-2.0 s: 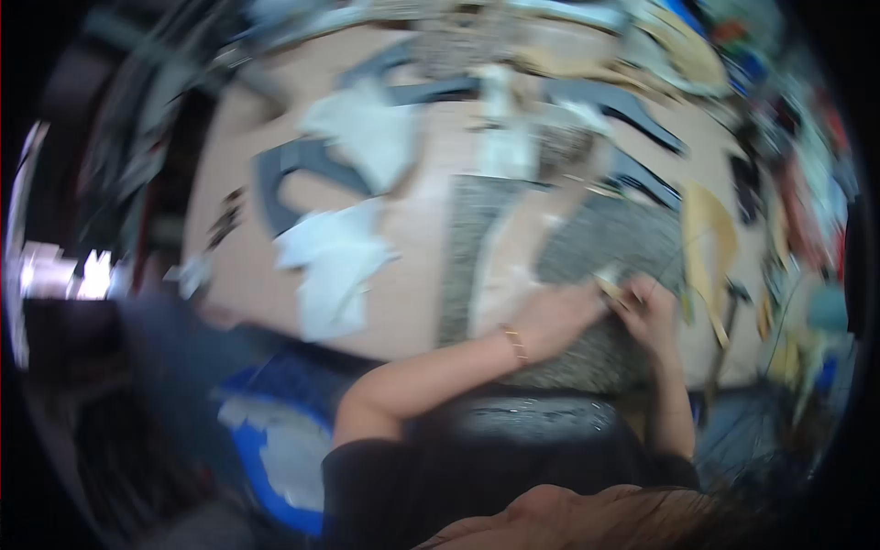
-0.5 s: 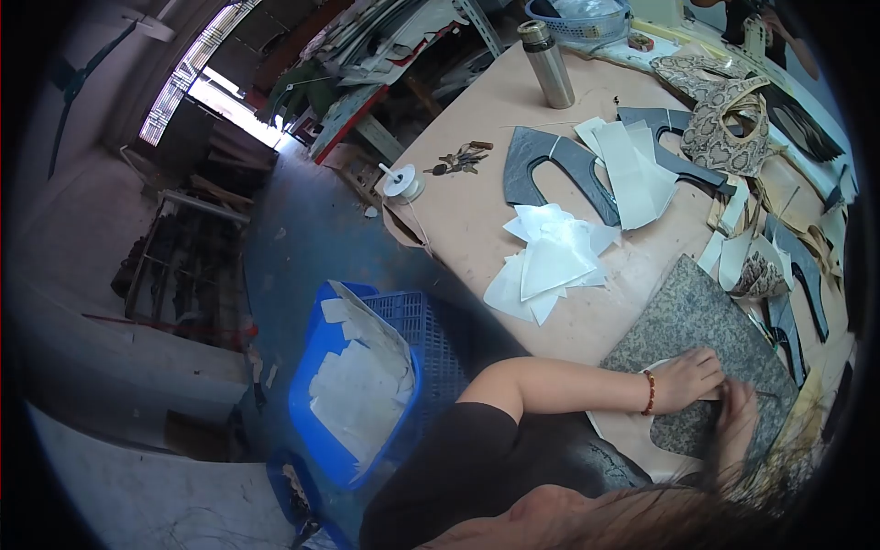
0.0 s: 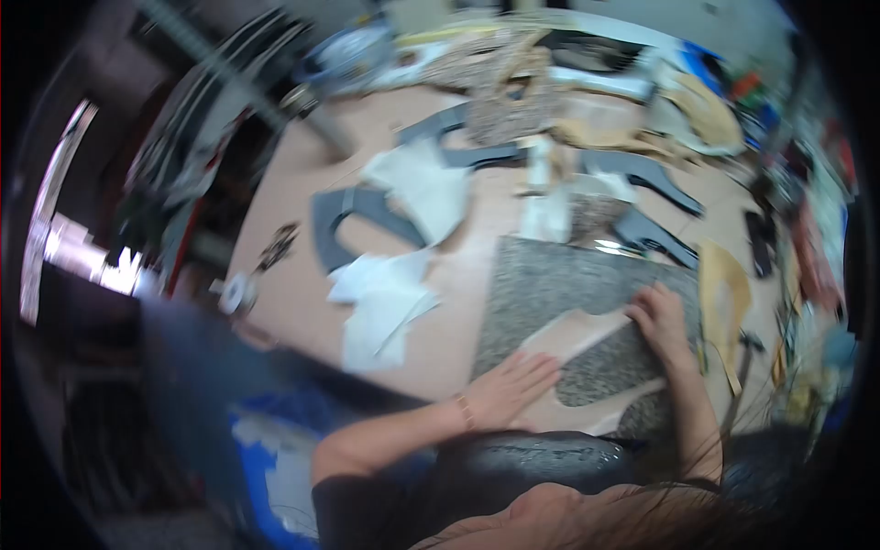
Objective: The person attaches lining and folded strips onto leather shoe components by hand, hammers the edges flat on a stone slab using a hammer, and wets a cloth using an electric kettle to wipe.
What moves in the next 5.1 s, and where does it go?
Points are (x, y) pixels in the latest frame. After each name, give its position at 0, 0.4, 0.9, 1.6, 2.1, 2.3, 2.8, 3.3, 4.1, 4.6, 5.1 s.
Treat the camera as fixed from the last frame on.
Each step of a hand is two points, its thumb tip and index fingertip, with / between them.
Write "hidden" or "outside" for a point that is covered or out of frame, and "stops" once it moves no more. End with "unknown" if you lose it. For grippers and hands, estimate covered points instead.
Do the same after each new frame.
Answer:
snakeskin shoe upper with beige lining: (547, 378) (533, 366) (500, 84) (506, 98) stops
snakeskin shoe upper with white backing: (594, 213) (594, 213) (594, 213) (586, 204) (634, 311) (543, 346) (546, 325) (556, 351) stops
snakeskin shoe upper with white backing: hidden hidden hidden hidden (606, 192) (588, 181) stops
bunch of white backing papers: (381, 305) (381, 305) (381, 305) (381, 305) (381, 305) (381, 305) (381, 305) (381, 305) (368, 306) (328, 329) (268, 442)
white triangular reinforcement piece: hidden hidden hidden hidden hidden hidden hidden (374, 307) (600, 285) (616, 263) (631, 248)
left hand: (532, 429)/(554, 371) (499, 417)/(534, 394) (484, 88)/(468, 81) (570, 212)/(562, 208) (577, 317)/(581, 322) (543, 327)/(539, 316) (488, 324)/(496, 309) (363, 306)/(361, 297) (415, 302)/(367, 281) (354, 345)/(300, 335) (289, 444)/(285, 458)
right hand: (630, 311)/(640, 306) (660, 296)/(669, 279) (665, 290)/(674, 279) (616, 221)/(622, 193) (616, 220)/(618, 206) (611, 207)/(619, 187) (593, 357)/(578, 320) (541, 347)/(525, 302) (622, 266)/(620, 257) (638, 259)/(629, 250) (649, 255)/(643, 237)

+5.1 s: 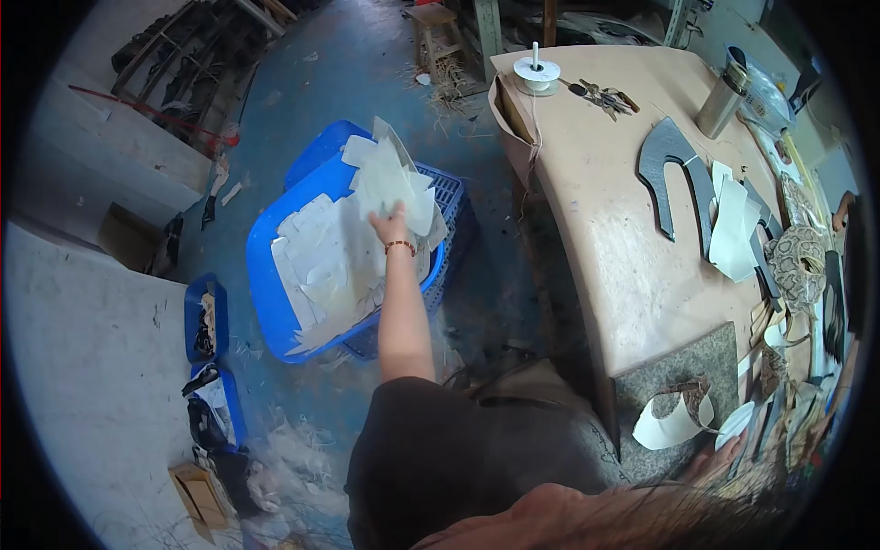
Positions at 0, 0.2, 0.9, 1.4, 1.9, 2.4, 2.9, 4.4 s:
snakeskin shoe upper with white backing: (674, 417) (674, 417) (674, 417) (674, 417) (661, 413) (696, 431) (701, 419) (702, 430)
white triangular reinforcement piece: (736, 422) (742, 428) (731, 427) (729, 505) (705, 464) (694, 457) (720, 449) (708, 426)
white triangular reinforcement piece: hidden hidden hidden (681, 259) (662, 249) stops
left hand: (403, 207)/(377, 210) (466, 208)/(438, 188) (743, 405)/(734, 409) (755, 279)/(755, 265) (683, 415)/(702, 428) (682, 434)/(694, 439) (693, 430)/(714, 422) (658, 465)/(691, 456)
right hand: (736, 439)/(743, 428) (743, 442)/(751, 428) (741, 440)/(752, 433) (738, 510)/(738, 511) (710, 465)/(719, 442) (695, 469)/(703, 458) (726, 455)/(733, 445) (732, 490)/(740, 488)

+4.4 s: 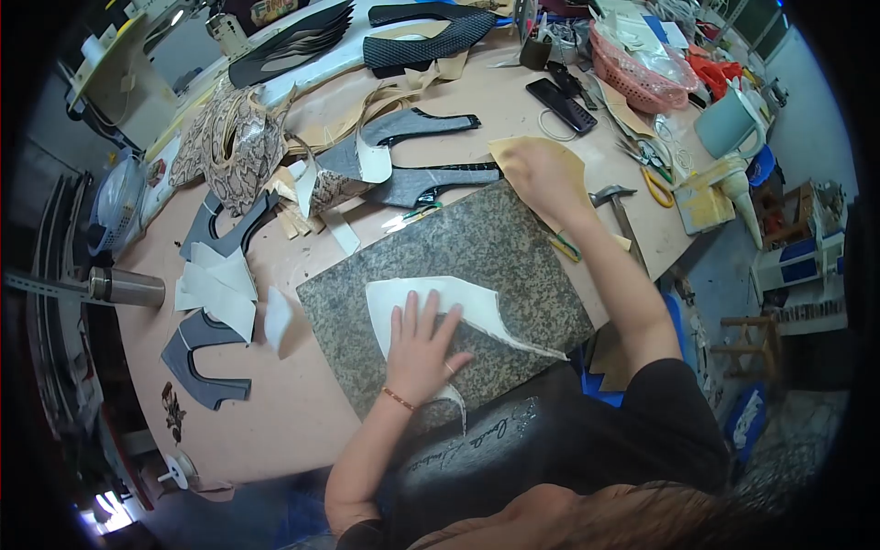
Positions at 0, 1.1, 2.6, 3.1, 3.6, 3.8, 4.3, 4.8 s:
beige lining with tan back: (536, 162) (491, 222) (488, 277) (488, 275) (487, 277) (491, 281) (569, 114) (378, 134)
beige lining with tan back: hidden hidden hidden hidden hidden hidden (207, 298) (290, 396)
white triangular reinforcement piece: (410, 302) (420, 321) stops
left hand: (469, 357)/(455, 306) (463, 196)/(457, 173) (443, 252)/(446, 246) (444, 246)/(446, 244) (443, 248)/(446, 245) (448, 249)/(449, 244) (163, 303)/(170, 295) (258, 330)/(198, 301)
right hand: (509, 173)/(507, 156) (463, 181)/(479, 173) (462, 243)/(466, 241) (465, 244)/(469, 241) (462, 247)/(466, 242) (458, 246)/(472, 242) (592, 50)/(590, 43) (421, 95)/(398, 81)

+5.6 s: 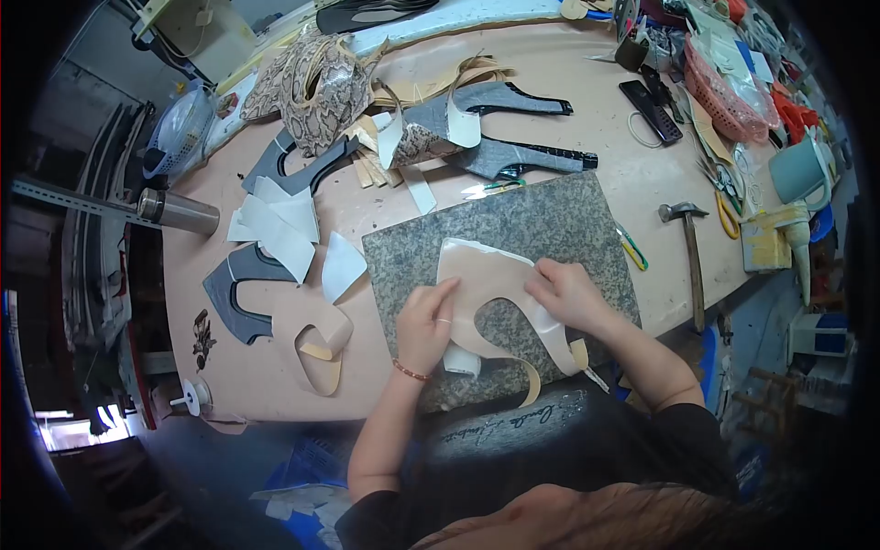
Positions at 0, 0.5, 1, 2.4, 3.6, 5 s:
snakeskin shoe upper with white backing: (474, 272) (474, 272) (488, 272) (461, 313) (461, 338) (453, 354)
beige lining with tan back: (478, 275) (480, 275) (492, 276) (461, 313) (461, 338) (453, 354)
left hand: (448, 300)/(453, 280) (448, 297)/(462, 268) (473, 286)/(503, 262) (510, 309)/(527, 295) (462, 207)/(456, 183) (461, 416)/(470, 369)
right hand: (530, 286)/(542, 285) (524, 282)/(531, 266) (594, 376)/(574, 361) (530, 253)/(541, 222) (529, 259)/(543, 226) (505, 211)/(518, 201)

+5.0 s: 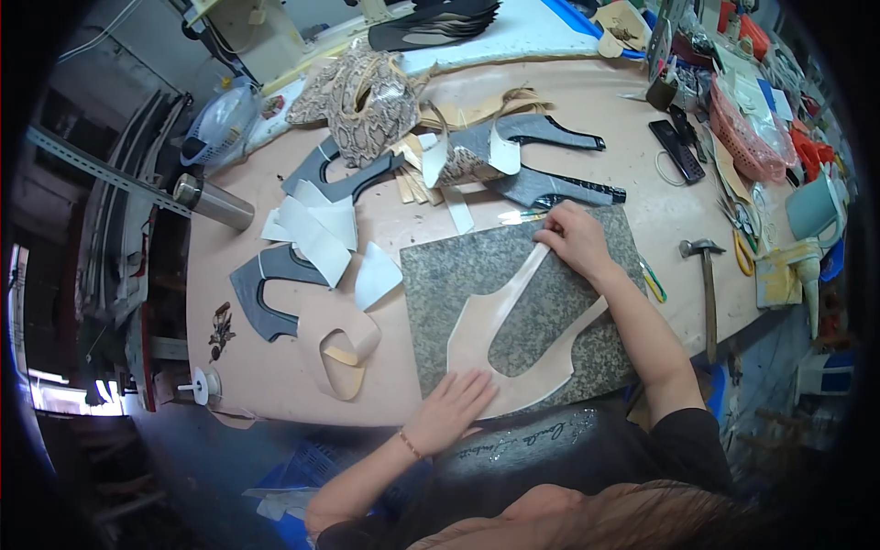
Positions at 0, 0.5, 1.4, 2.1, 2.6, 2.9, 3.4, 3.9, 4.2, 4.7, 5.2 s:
snakeskin shoe upper with white backing: (478, 368) (341, 107) (373, 117) stops
snakeskin shoe upper with white backing: (467, 162) (467, 162) (489, 322) (459, 337) (490, 335) (484, 308) (491, 316) (481, 315) (474, 319) (484, 310) (484, 310)
beige lining with tan back: (334, 324) (334, 324) (334, 324) (334, 324) (334, 324) (334, 324) (334, 324) (334, 324) (353, 342) (306, 314) (463, 268)
white triangular reinforcement piece: (375, 275) (375, 275) (375, 275) (377, 265) (522, 260) (542, 227) (485, 306) (481, 304) (470, 311) (469, 321) (469, 321)
left hand: (479, 430)/(493, 385) (298, 143)/(305, 123) (466, 329)/(474, 332) (369, 290)/(368, 276) (469, 369)/(456, 344) (534, 375)/(544, 329) (466, 319)/(454, 307) (468, 323)/(466, 308) (330, 325)/(318, 320) (322, 336)/(307, 328) (435, 323)/(438, 293)
right hand: (539, 237)/(551, 229) (563, 215)/(565, 212) (525, 308)/(505, 279) (481, 321)/(464, 298) (547, 266)/(534, 254) (550, 235)/(527, 231) (499, 304)/(503, 287) (497, 305)/(499, 287) (497, 331)/(485, 305) (498, 315)/(473, 273) (555, 265)/(519, 256)

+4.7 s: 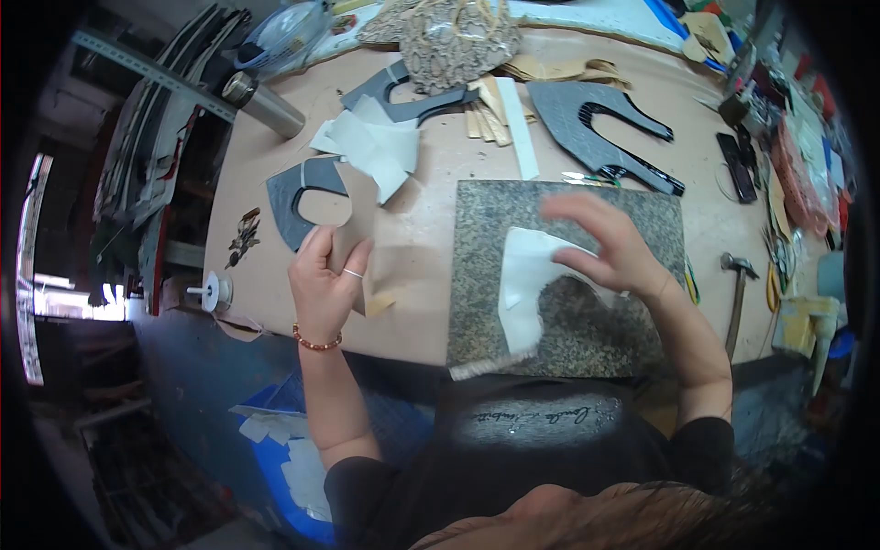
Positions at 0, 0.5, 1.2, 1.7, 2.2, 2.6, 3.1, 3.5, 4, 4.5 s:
snakeskin shoe upper with white backing: (533, 268) (533, 268) (533, 268) (533, 268) (581, 253) (530, 283) (531, 275) (536, 261) (545, 254) (535, 281)
beige lining with tan back: (355, 220) (527, 201) (524, 271) (523, 271) (535, 272) (489, 295) (486, 291) (488, 288) (487, 286) (487, 309)
left hand: (367, 246)/(353, 235) (511, 247)/(519, 217) (517, 297)/(513, 265) (512, 305)/(514, 269) (549, 285)/(586, 260) (501, 273)/(508, 246) (557, 300)/(564, 290) (569, 295)/(574, 279) (572, 288)/(582, 250) (527, 286)/(531, 298)
right hand: (559, 262)/(547, 212) (644, 217)/(607, 201) (576, 267)/(588, 263) (576, 267)/(586, 259) (619, 321)/(608, 279) (672, 356)/(665, 326) (580, 258)/(592, 250) (608, 250)/(618, 240) (595, 246)/(599, 235) (564, 343)/(576, 262)

